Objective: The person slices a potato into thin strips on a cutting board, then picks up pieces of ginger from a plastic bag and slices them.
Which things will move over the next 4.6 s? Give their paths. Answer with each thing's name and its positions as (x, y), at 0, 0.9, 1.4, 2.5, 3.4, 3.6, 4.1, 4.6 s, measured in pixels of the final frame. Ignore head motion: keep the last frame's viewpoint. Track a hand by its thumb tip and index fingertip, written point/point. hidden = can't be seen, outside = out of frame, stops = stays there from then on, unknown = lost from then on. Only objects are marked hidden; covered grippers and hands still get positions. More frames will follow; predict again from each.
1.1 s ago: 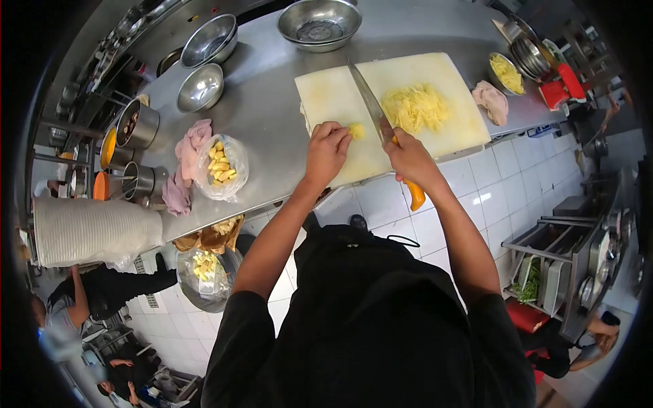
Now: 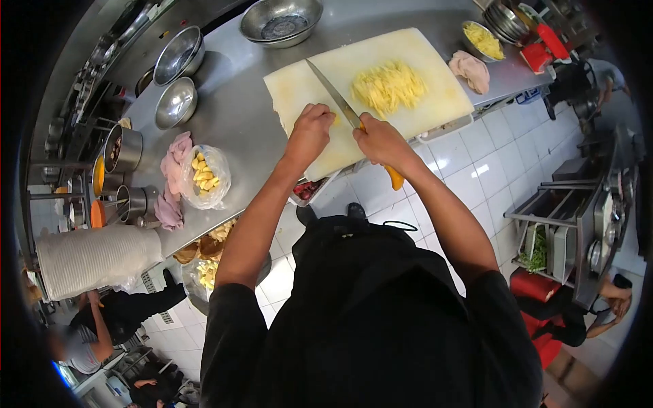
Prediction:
large knife with orange handle: (354, 120) (338, 110) (335, 109) (335, 112) (334, 113) (334, 112) (335, 115) (335, 118)
right hand: (356, 132)/(364, 133) (341, 123)/(348, 123) (337, 120)/(344, 120) (338, 126)/(344, 124) stops

